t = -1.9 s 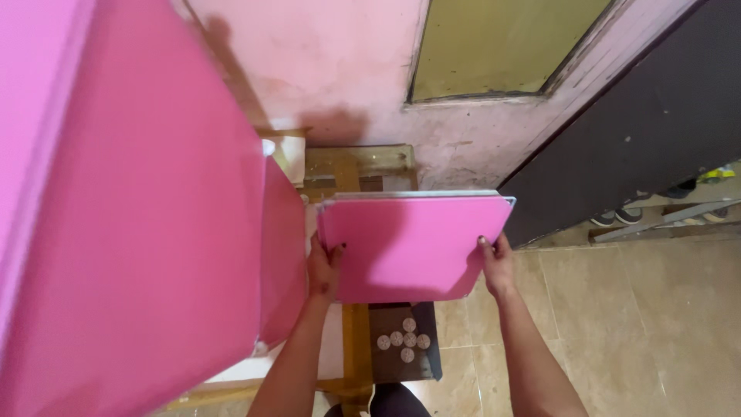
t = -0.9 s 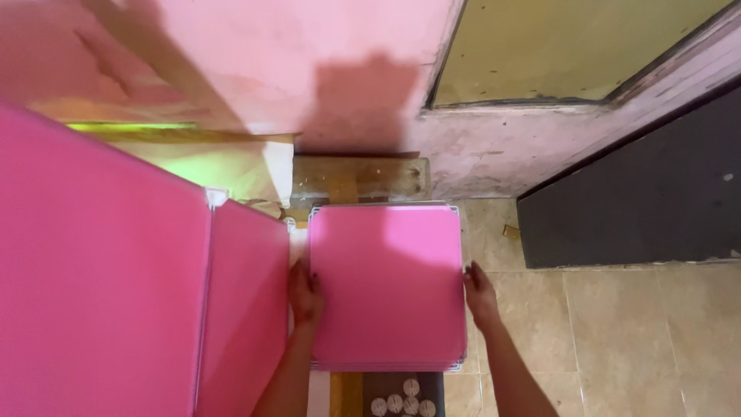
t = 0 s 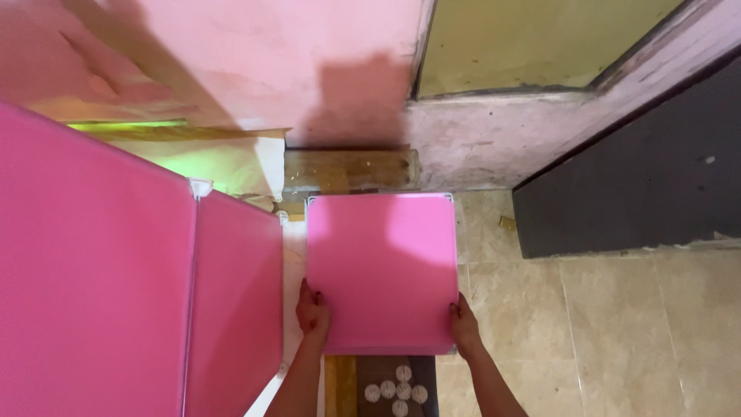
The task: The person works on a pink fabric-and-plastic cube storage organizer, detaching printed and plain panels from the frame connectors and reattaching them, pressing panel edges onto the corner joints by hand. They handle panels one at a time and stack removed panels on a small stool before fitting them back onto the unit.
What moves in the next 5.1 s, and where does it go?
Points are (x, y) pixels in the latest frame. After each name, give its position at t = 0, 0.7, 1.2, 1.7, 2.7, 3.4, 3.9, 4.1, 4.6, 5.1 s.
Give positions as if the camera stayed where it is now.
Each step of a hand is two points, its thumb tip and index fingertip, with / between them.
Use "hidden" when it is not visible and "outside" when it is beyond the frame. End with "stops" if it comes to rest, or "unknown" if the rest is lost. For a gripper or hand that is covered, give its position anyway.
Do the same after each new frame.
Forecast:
stack of plain pink panels: (382, 273) (377, 273) (379, 273) (366, 339) stops
left hand: (319, 291)/(303, 276) (318, 296)/(303, 278) (342, 309)/(330, 285) outside outside unknown
right hand: (451, 303)/(452, 288) (435, 310)/(454, 284) (380, 309)/(385, 284) (325, 384)/(309, 359) outside outside outside outside unknown

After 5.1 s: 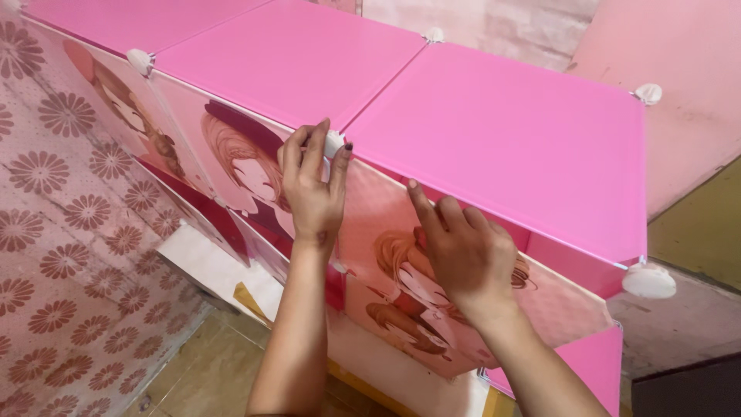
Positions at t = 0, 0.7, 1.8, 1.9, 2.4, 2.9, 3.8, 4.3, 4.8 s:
peach panel printed with a girl with a red bow: (446, 269) (459, 284) (449, 283) (447, 282) stops
left hand: (346, 150)/(328, 126) (349, 143)/(339, 127) (350, 234)/(346, 229) (348, 234)/(346, 228) (347, 231)/(345, 225) (348, 231)/(347, 225) (341, 243)/(343, 233) (342, 244)/(343, 236) (340, 245)/(343, 240)
right hand: (433, 223)/(417, 183) (446, 230)/(423, 196) (442, 228)/(459, 183) (440, 227)/(457, 183) (437, 225)/(449, 185) (440, 222)/(450, 185) (438, 223)/(443, 182) stops

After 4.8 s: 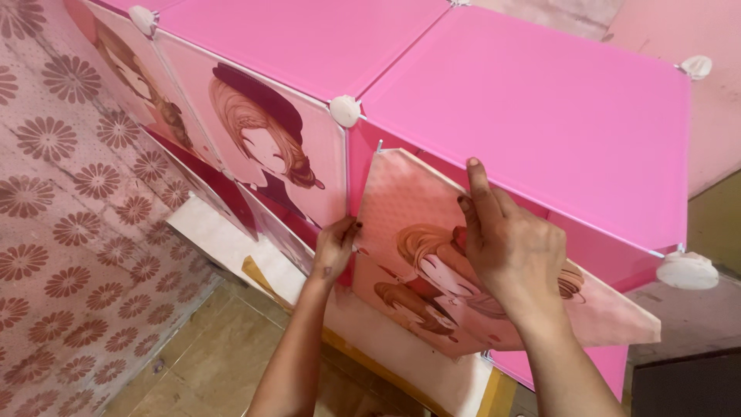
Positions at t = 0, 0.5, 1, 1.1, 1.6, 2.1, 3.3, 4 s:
peach panel printed with a girl with a red bow: (467, 264) (464, 280) (462, 274) (462, 274) (458, 273) (462, 276) (461, 277) (468, 275)
right hand: (463, 202)/(471, 162) (427, 195)/(421, 156) (404, 176)/(376, 136) (400, 169)/(376, 135) (375, 160)/(375, 142) (379, 147)/(380, 145) (378, 146)/(383, 127) (377, 149)/(388, 145)

